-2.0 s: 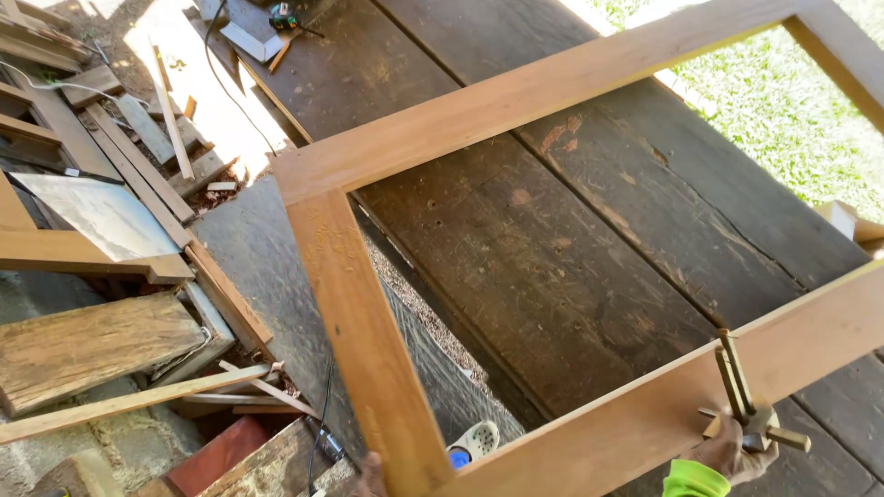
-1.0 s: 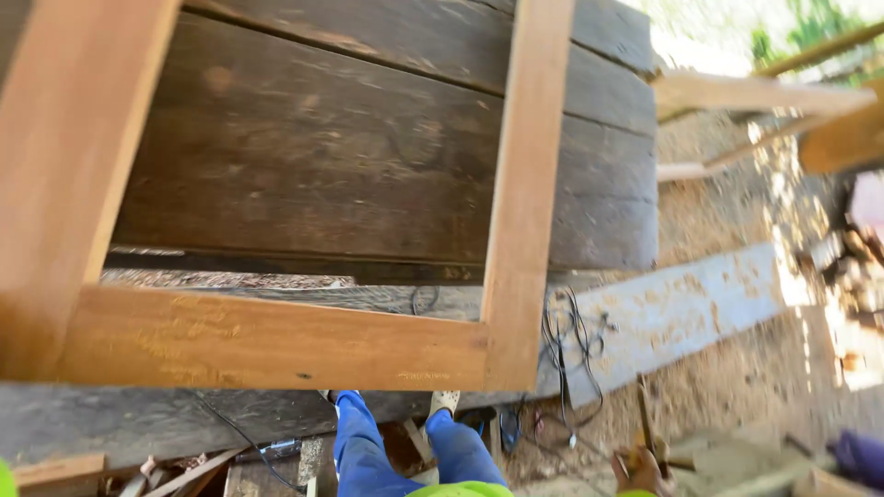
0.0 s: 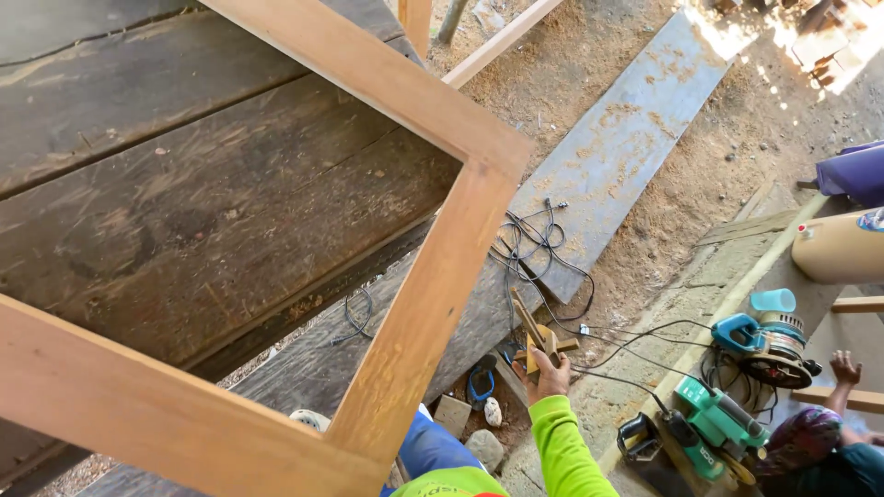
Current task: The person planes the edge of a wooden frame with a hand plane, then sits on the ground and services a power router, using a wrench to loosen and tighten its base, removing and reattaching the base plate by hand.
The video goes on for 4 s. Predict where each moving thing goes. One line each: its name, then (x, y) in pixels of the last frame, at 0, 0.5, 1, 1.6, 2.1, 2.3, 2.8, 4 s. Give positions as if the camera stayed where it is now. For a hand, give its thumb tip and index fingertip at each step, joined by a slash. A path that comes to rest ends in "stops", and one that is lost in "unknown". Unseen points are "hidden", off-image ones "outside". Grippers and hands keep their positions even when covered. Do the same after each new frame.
rectangular wooden frame: (347, 263) (439, 173) (427, 173) (424, 176) (427, 173) (427, 175) (432, 173) (436, 202)
wooden marking gauge: (539, 342) (473, 307) (435, 309) (436, 308) (438, 288) (433, 313) (440, 285) (480, 179)
right hand: (535, 348)/(550, 344) (473, 317)/(488, 305) (420, 322)/(456, 295) (412, 320)/(456, 295) (414, 298)/(457, 280) (409, 322)/(452, 299) (417, 293)/(460, 274) (457, 183)/(493, 176)

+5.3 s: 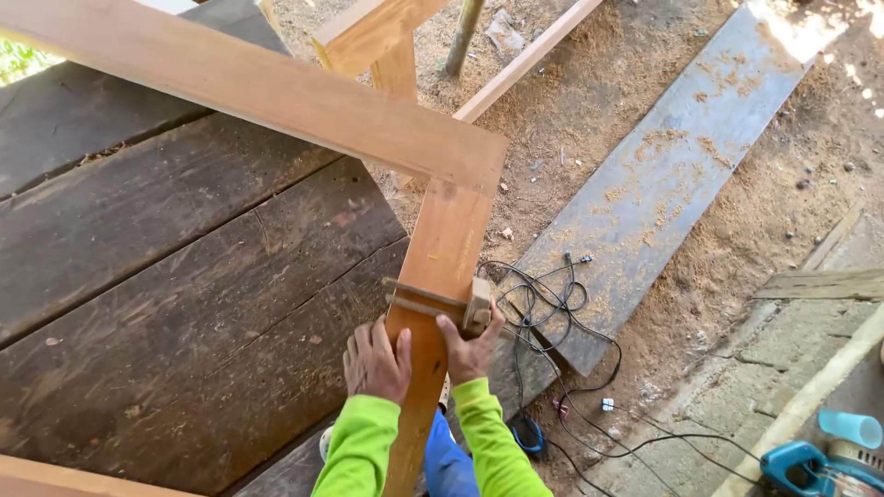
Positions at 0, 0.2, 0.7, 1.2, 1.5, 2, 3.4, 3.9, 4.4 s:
rectangular wooden frame: (421, 338) (425, 338) (426, 323) (427, 308) (427, 308) (424, 311) (421, 301) (523, 315) (523, 315)
wooden marking gauge: (467, 306) (489, 256) (500, 210) (504, 192) (504, 185) (503, 200) (571, 401) (311, 456) outside
left hand: (402, 333)/(379, 317) (407, 341)/(383, 323) (411, 333)/(387, 315) (410, 329)/(386, 312) (409, 328)/(384, 313) (409, 326)/(385, 310) outside/(226, 481) unknown
right hand: (443, 314)/(487, 294) (467, 258)/(504, 247) (477, 218)/(519, 201) (479, 194)/(525, 180) (480, 186)/(525, 172) (476, 206)/(522, 190) (587, 410)/(588, 397) (311, 463)/(327, 433) outside

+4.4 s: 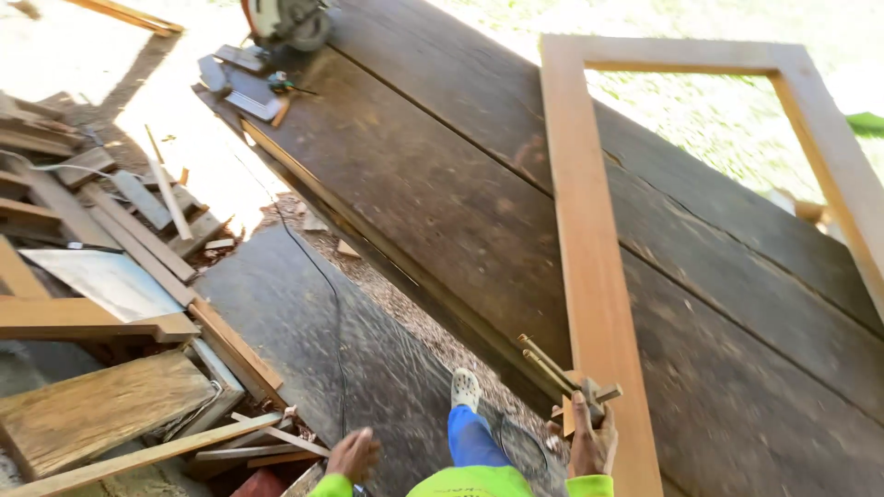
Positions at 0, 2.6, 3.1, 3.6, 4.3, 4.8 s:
left hand: (369, 423)/(374, 424) outside outside outside outside outside

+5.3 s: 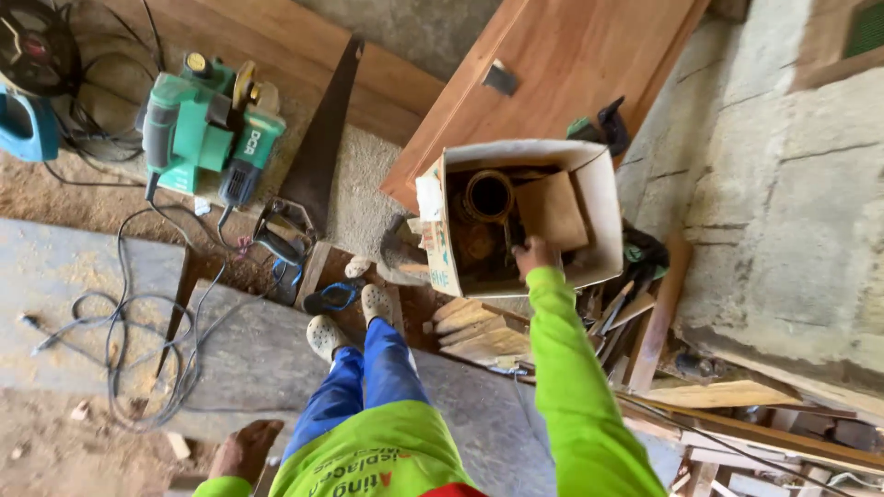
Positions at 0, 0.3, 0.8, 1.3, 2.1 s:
metal wrenches: (508, 243) hidden hidden hidden (542, 278)
left hand: (275, 425)/(278, 420) (290, 440)/(294, 432) (292, 447)/(292, 443) (297, 446)/(296, 441) (317, 444)/(316, 440)
right hand: (514, 249)/(526, 245) (514, 243)/(516, 240) (499, 235)/(508, 231) (493, 247)/(500, 239) (529, 268)/(531, 275)

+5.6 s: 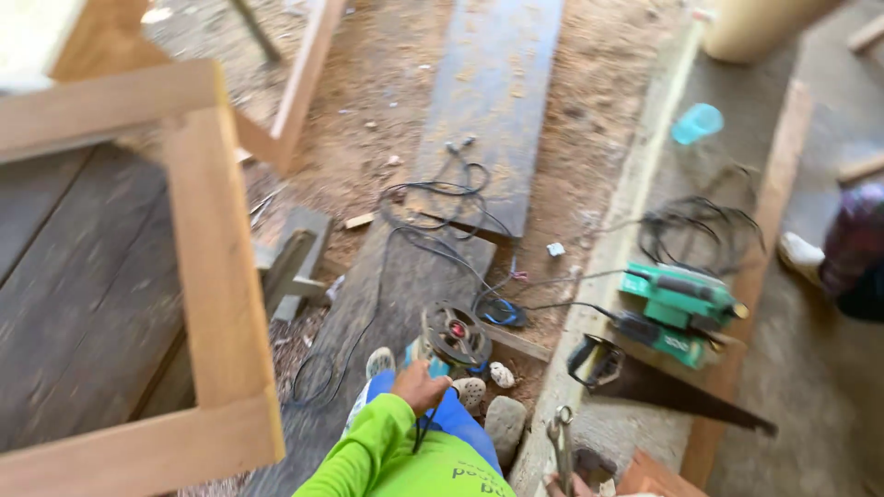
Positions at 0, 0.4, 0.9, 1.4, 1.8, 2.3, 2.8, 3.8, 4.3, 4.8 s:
blue and silver power router: (445, 345) (409, 389) (363, 410) (357, 415) (384, 409) (427, 413) (443, 386) (435, 377) (418, 349) (402, 337)
metal wrenches: (561, 445) (547, 382) (485, 400) (404, 423) (408, 429) (447, 424) (458, 400) (459, 393) (439, 359) (424, 349)
left hand: (447, 380)/(430, 378) (418, 427)/(405, 425) (374, 455)/(365, 446) (383, 461)/(375, 451) (396, 468)/(400, 443) outside/(382, 485) outside outside unknown
right hand: (546, 472)/(554, 471) (536, 414)/(544, 410) (475, 436)/(479, 434) (396, 456)/(401, 453) (386, 448)/(392, 446) (425, 452)/(427, 441) (438, 425)/(439, 416) (435, 411)/(437, 411) (417, 370)/(414, 374) (406, 352)/(403, 351)

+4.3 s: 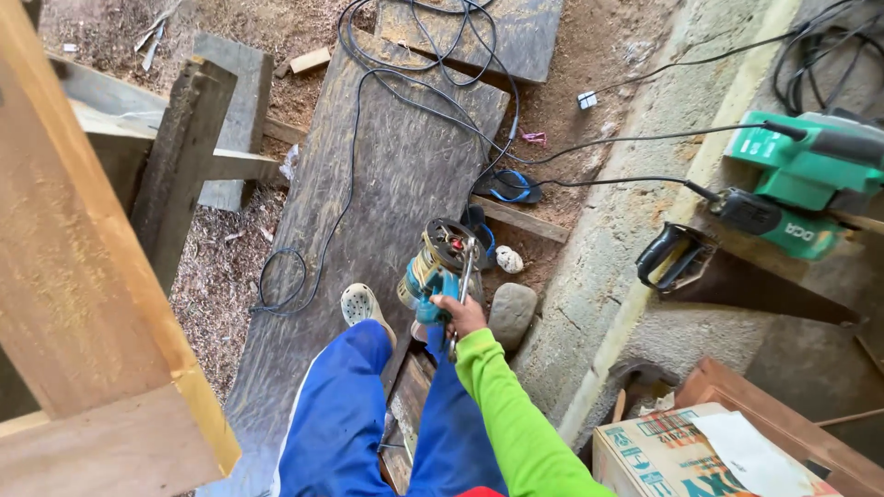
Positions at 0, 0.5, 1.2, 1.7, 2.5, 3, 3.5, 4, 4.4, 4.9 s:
blue and silver power router: (441, 272) (406, 251) (412, 223) (426, 228) (414, 225) (405, 266) (405, 244) (400, 227) (407, 231) (406, 231)
metal wrenches: (466, 283) (432, 263) (436, 236) (479, 253) (447, 245) (463, 239) (472, 228) (438, 233) stops
right hand: (438, 298)/(432, 301) (412, 268)/(406, 266) (419, 251)/(416, 247) (452, 262)/(461, 263) (432, 266)/(446, 252) (461, 265)/(461, 252) (453, 244)/(458, 233) (418, 248)/(426, 243) (424, 250)/(435, 248) (424, 251)/(433, 252)

